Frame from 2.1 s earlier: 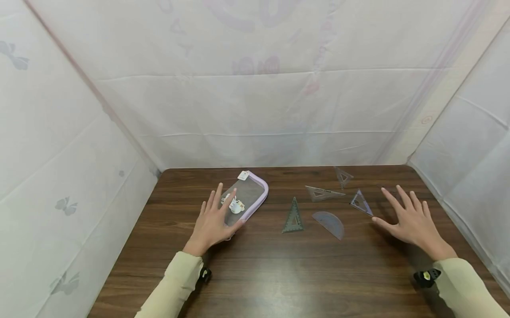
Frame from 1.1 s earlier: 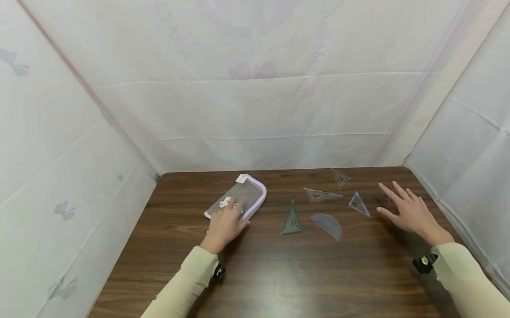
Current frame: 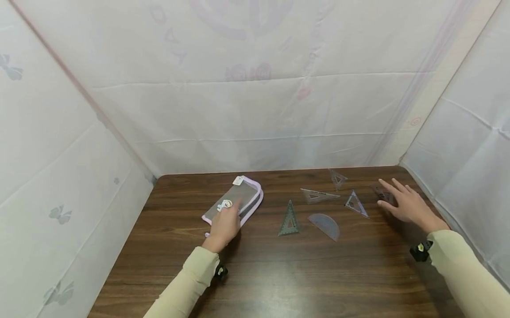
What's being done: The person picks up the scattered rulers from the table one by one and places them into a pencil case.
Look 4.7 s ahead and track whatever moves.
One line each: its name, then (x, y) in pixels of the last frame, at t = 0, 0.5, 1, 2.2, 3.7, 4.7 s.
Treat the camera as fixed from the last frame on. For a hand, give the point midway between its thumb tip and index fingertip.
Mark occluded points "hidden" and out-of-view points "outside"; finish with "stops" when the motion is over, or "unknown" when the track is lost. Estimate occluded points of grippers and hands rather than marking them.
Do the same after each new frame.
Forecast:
clear pink set square: (384, 196) (384, 196) (384, 196) (386, 195) (388, 188) (381, 182)
right hand: (373, 191) (377, 191) (377, 191) (381, 195) (387, 185) (379, 179)

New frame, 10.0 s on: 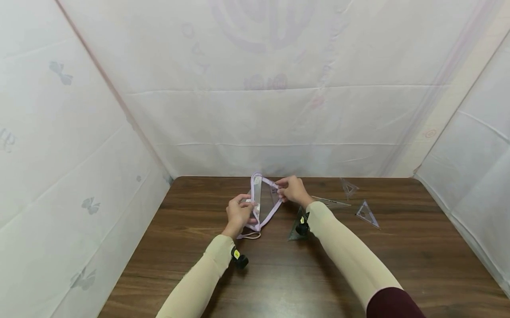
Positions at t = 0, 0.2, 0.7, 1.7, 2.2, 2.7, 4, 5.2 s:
clear pink set square: (274, 192) (271, 193) (267, 194) (266, 197) stops
right hand: (270, 189) (268, 190) (262, 192) (262, 195) (262, 194) (263, 191) (278, 188) (287, 198)

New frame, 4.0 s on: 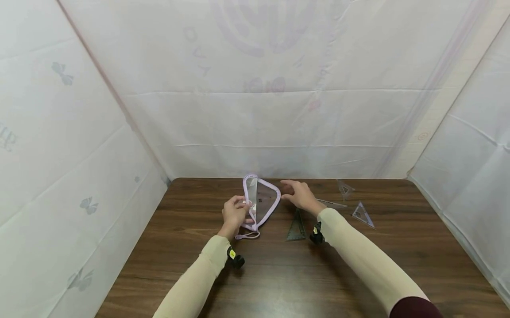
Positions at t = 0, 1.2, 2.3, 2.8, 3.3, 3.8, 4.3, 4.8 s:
green set square: (296, 229) (296, 229) (296, 229) (297, 228) (294, 221) (293, 221) (291, 219) (289, 217)
right hand: (275, 189) (284, 199) (289, 221) (290, 223) (288, 219) (289, 218) (288, 216) (287, 213)

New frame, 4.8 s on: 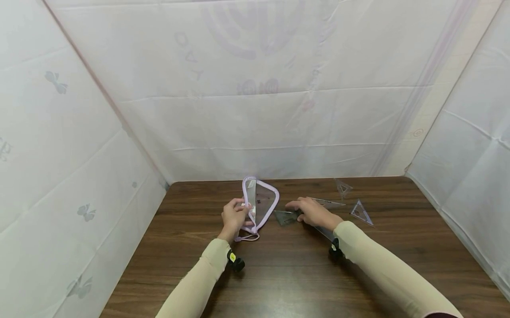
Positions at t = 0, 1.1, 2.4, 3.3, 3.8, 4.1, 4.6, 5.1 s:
green set square: (285, 216) (289, 206) (292, 200) (291, 190) (290, 189) (287, 187) (285, 185) (279, 183)
right hand: (286, 213) (288, 207) (291, 201) (291, 193) (289, 191) (287, 190) (283, 188) (276, 187)

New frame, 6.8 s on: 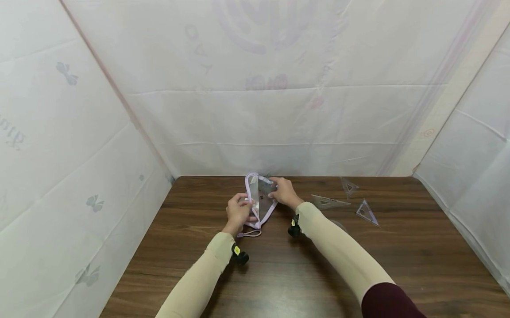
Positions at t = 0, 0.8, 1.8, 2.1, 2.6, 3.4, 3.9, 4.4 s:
green set square: (267, 188) (262, 193) stops

